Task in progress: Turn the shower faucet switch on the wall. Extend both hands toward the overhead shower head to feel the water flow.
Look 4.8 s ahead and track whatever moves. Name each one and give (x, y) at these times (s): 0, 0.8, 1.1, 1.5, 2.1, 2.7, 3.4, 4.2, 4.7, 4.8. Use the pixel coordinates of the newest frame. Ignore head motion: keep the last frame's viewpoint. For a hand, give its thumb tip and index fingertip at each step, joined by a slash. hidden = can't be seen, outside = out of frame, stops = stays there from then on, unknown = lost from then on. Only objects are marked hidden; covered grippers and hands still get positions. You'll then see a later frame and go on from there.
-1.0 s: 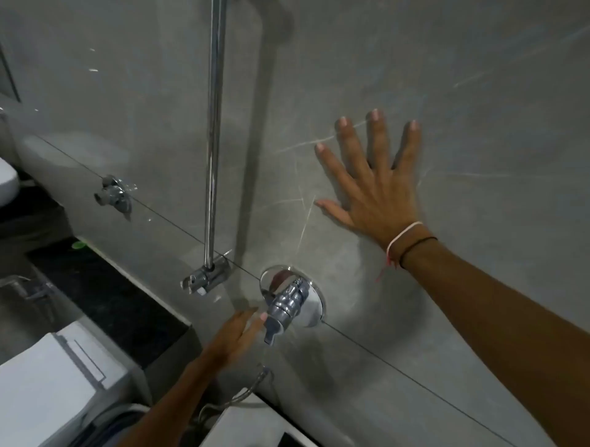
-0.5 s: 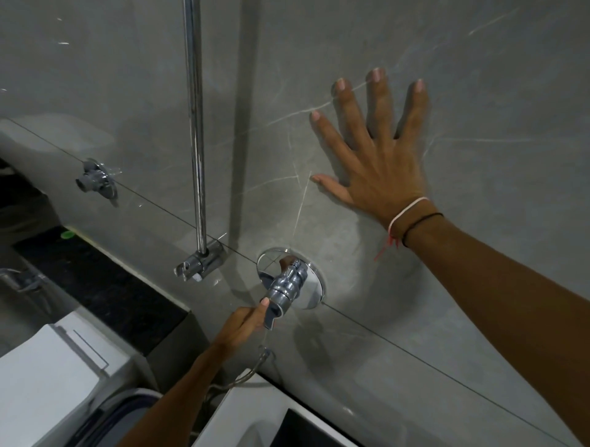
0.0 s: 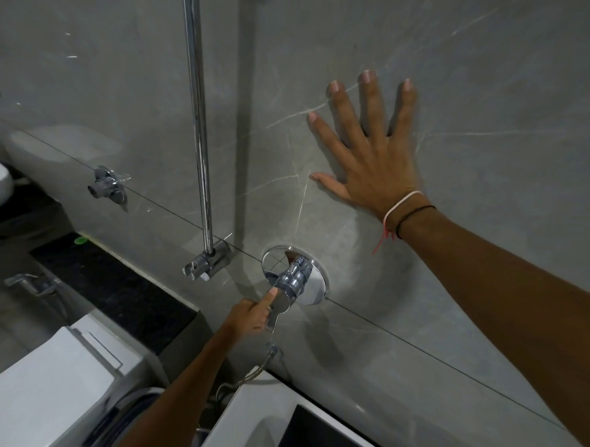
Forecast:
chrome shower faucet handle: (288, 288) (289, 281) (293, 276) (297, 281) (294, 280) (295, 296) (295, 329) hidden hidden hidden
left hand: (277, 293)/(265, 317) (293, 283)/(288, 271) (298, 272)/(297, 266) (292, 304)/(293, 278) (299, 312)/(296, 283) (322, 313)/(303, 267) (46, 168)/outside unknown
right hand: (317, 174)/(322, 106) (318, 170)/(321, 102) (318, 169)/(321, 104) (317, 169)/(320, 103) (317, 169)/(321, 103) (317, 171)/(320, 105) (207, 96)/outside unknown

